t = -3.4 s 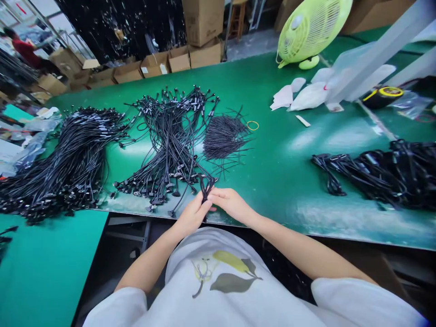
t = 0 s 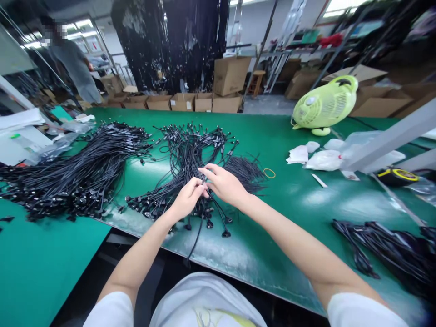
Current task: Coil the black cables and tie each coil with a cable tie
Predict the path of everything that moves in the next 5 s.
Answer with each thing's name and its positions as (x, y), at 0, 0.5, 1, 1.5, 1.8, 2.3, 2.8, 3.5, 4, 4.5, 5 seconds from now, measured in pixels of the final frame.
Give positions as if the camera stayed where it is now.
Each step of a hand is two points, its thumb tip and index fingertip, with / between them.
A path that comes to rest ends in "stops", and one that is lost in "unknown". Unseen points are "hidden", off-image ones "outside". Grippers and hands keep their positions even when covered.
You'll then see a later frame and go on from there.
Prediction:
black cable: (204, 181) (178, 164) (194, 199) (209, 186) (222, 195) (237, 216) (256, 243) (242, 239) (247, 250) (257, 253) (259, 250)
left hand: (204, 185)/(206, 188) (148, 204)/(151, 212) (155, 200)/(162, 203) (163, 192)/(172, 189) (185, 196)/(188, 189) unknown
right hand: (207, 180)/(200, 170) (207, 122)/(197, 124) (232, 203)/(236, 207) (264, 208)/(254, 204) (258, 222)/(252, 221) (242, 226)/(247, 215) (262, 214)/(260, 232) (241, 210)/(237, 212) (245, 208)/(237, 216) (252, 208)/(245, 217) (273, 203)/(262, 220)

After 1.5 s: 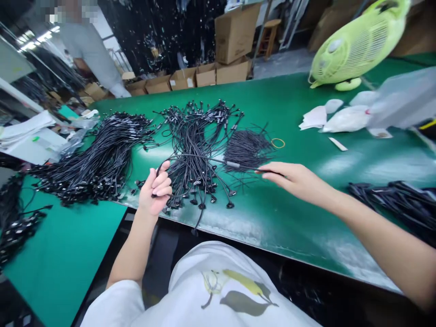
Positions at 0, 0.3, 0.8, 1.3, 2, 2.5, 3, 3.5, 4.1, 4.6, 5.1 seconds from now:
black cable: (204, 159) (219, 167) (234, 185) (252, 206) (238, 204) (243, 212) (252, 214) (255, 212) (255, 216) (243, 200) (250, 191)
left hand: (159, 169)/(167, 165) (182, 171)/(186, 165) unknown
right hand: (262, 174)/(254, 172) (257, 189)/(252, 189) (236, 191)/(242, 182) (257, 178)/(256, 196) (235, 177)/(234, 181) (240, 175)/(234, 184) (247, 174)/(242, 184) (270, 167)/(259, 185) (263, 179)/(256, 196) (264, 158)/(260, 157) (282, 164)/(275, 167)

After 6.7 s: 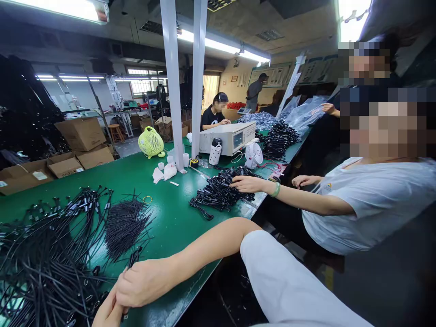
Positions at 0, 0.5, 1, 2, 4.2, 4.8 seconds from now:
black cable: (133, 263) (133, 266) (130, 266) (125, 285) hidden hidden

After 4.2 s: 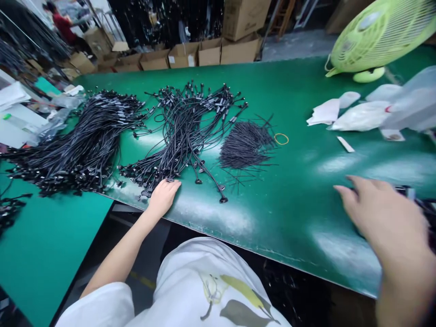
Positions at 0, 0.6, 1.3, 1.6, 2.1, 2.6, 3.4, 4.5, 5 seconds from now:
black cable: hidden (194, 160) (215, 140) (216, 150) (216, 202) (212, 176) (216, 193) (228, 222) (230, 216)
left hand: (175, 193)/(182, 188) (187, 166)/(194, 166) (154, 154)/(158, 154) (133, 141)/(134, 142) (206, 212)/(216, 211) (176, 177)/(189, 182) (211, 193)/(217, 204) (230, 221)/(231, 229) (231, 218)/(230, 227)
right hand: (317, 190)/(305, 184) (198, 148)/(192, 138) (282, 145)/(287, 145) (315, 180)/(304, 177) (237, 194)/(233, 191) (270, 184)/(263, 181) (232, 183)/(226, 190) (243, 182)/(230, 194) (237, 207)/(229, 203)

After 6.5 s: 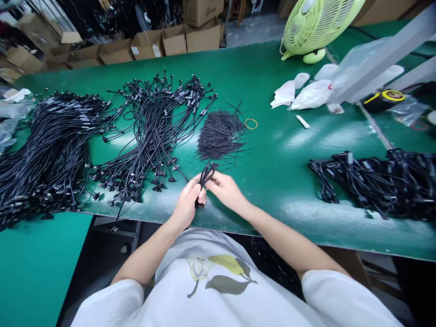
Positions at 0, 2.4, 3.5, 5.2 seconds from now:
black cable: (204, 182) (197, 193) (201, 193) hidden
left hand: (202, 182)/(205, 175) (190, 183)/(207, 186) (201, 204)/(201, 185) (148, 188)/(149, 186)
right hand: (206, 177)/(202, 179) (190, 204)/(186, 207) (210, 202)/(208, 201) unknown

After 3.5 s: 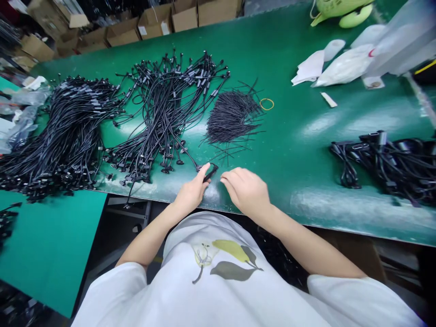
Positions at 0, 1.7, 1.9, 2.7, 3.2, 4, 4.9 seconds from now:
black cable: hidden hidden hidden (142, 164) (112, 163) (176, 134) (194, 156)
left hand: (209, 184)/(209, 166) (157, 169)/(158, 168) (146, 170)/(144, 163) (132, 205)/(135, 200) (156, 199)/(145, 186) (94, 173)/(101, 172) (164, 161)/(174, 159)

